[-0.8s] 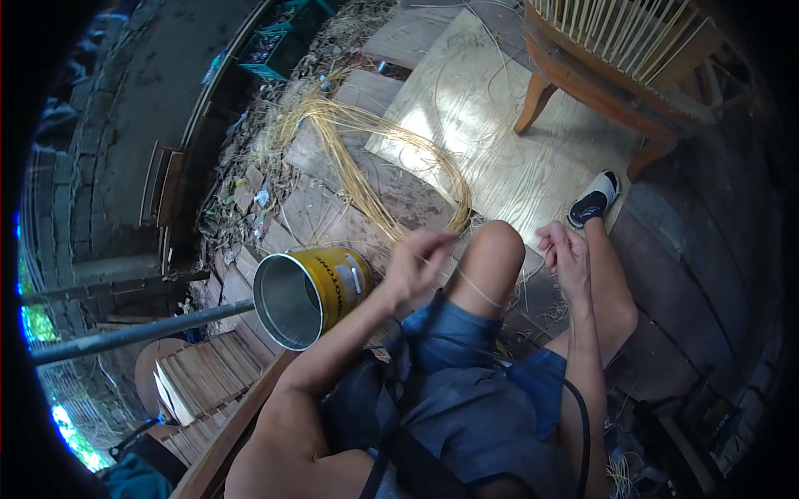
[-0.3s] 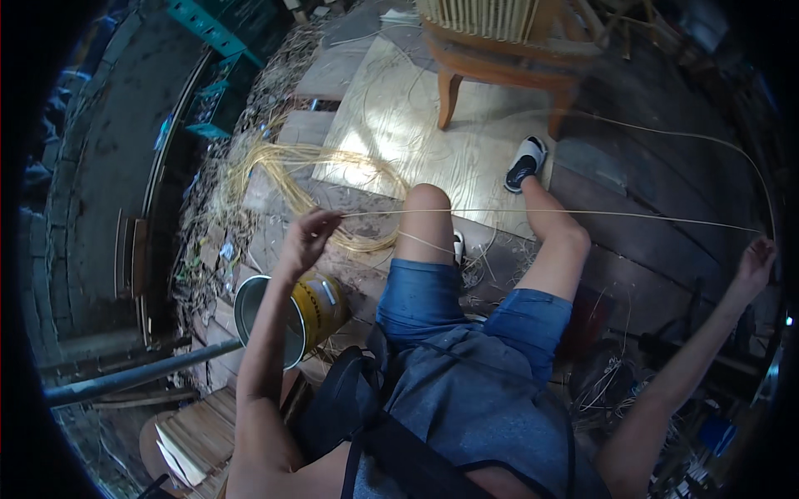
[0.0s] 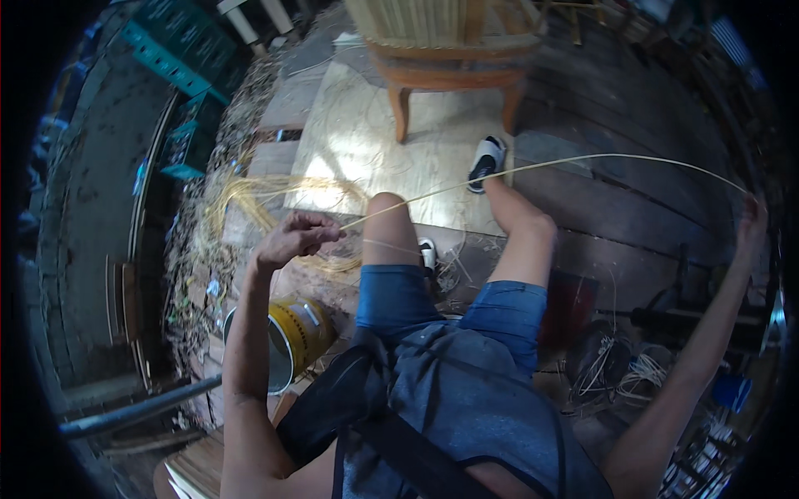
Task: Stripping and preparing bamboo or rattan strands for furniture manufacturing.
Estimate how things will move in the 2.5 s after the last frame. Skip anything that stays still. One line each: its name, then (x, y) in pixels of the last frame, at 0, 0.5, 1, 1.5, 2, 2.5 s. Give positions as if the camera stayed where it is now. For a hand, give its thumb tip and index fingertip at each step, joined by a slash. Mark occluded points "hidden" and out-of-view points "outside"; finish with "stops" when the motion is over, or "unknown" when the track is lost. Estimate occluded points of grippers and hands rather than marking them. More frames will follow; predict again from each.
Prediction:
long thin rattan strand: (549, 162) (622, 198) (602, 207) (577, 174) (562, 183) (550, 194)
left hand: (334, 231)/(339, 238) (206, 201)/(199, 204) (570, 210)/(566, 206) (307, 157)/(303, 160) (240, 181)/(230, 192) (252, 187)/(245, 191)
right hand: (759, 203)/(756, 192) (708, 211)/(707, 205) (607, 210)/(605, 197) (665, 198)/(663, 192) (671, 209)/(668, 202) (669, 218)/(668, 212)

